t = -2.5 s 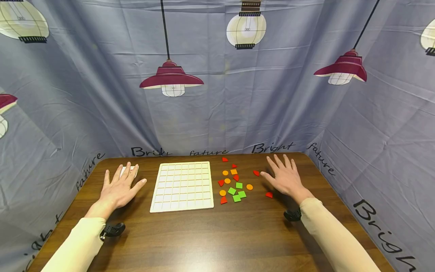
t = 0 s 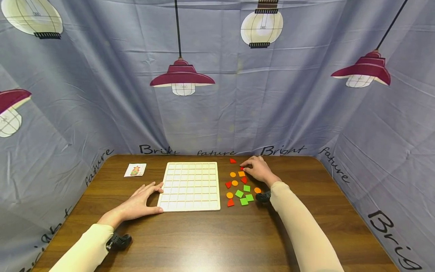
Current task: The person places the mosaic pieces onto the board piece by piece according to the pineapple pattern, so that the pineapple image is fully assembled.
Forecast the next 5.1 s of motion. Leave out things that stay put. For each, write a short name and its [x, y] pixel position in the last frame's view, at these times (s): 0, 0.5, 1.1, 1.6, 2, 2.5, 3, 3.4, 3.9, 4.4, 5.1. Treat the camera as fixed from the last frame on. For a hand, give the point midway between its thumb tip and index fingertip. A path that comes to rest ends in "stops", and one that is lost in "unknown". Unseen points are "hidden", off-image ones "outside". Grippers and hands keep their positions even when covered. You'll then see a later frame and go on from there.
red triangle tile: [242, 168] [248, 171] [249, 171] [248, 171] [248, 172] [247, 170] [248, 171] [242, 167] [200, 172] [192, 173] [191, 173]
right hand: [247, 168] [253, 170] [254, 171] [253, 171] [253, 172] [253, 172] [253, 172] [247, 168] [206, 173] [196, 173] [195, 173]

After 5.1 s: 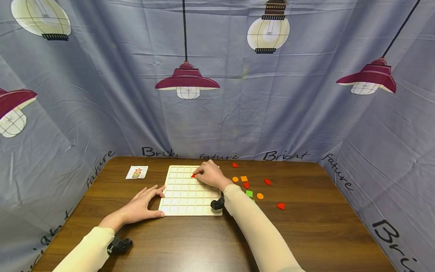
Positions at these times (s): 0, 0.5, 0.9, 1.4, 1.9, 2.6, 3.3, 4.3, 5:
orange square tile: [244, 178] [244, 178] [244, 178] [244, 178] [244, 178] [244, 178] [245, 178] [245, 175] [204, 179]
right hand: [198, 176] [201, 174] [221, 167] [246, 169] [252, 178] [250, 179] [251, 178] [251, 177] [210, 180]

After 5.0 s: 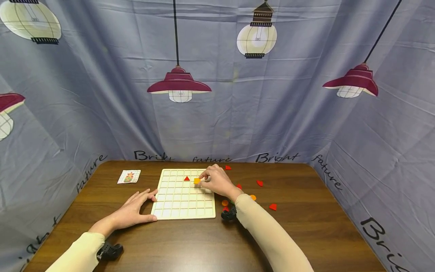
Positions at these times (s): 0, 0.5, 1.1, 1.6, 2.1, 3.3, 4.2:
orange square tile: [197, 181] [187, 183] stops
right hand: [203, 182] [192, 184] [191, 185] [193, 183] [222, 175] [265, 184] [263, 184]

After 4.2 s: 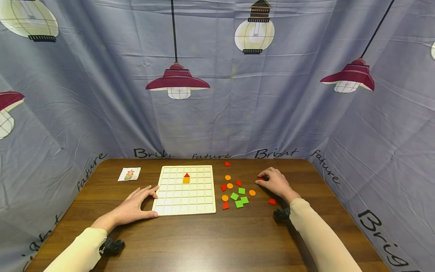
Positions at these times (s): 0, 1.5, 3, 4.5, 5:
red quarter-circle tile: [261, 179] [261, 181] [194, 180] stops
right hand: [262, 180] [267, 182] [198, 181] [213, 172] [254, 176]

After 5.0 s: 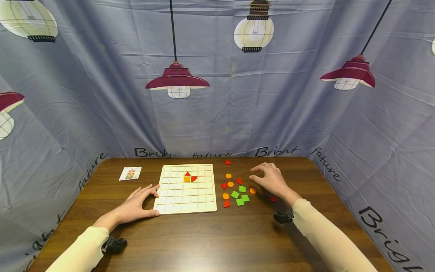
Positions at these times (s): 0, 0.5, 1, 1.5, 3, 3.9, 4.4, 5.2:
red quarter-circle tile: [273, 199] [272, 199] [272, 198] [269, 198] [267, 195] [222, 178] [190, 177] [180, 178]
right hand: [255, 174] [276, 197] [276, 200] [275, 198] [273, 198] [228, 181] [196, 180] [185, 180]

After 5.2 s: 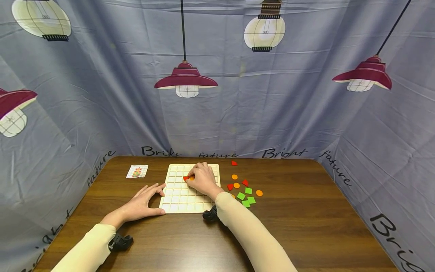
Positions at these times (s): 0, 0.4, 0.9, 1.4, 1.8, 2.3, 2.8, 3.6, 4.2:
right hand: [191, 179] [190, 179] [210, 166] [246, 165] [258, 179] [265, 193] stops

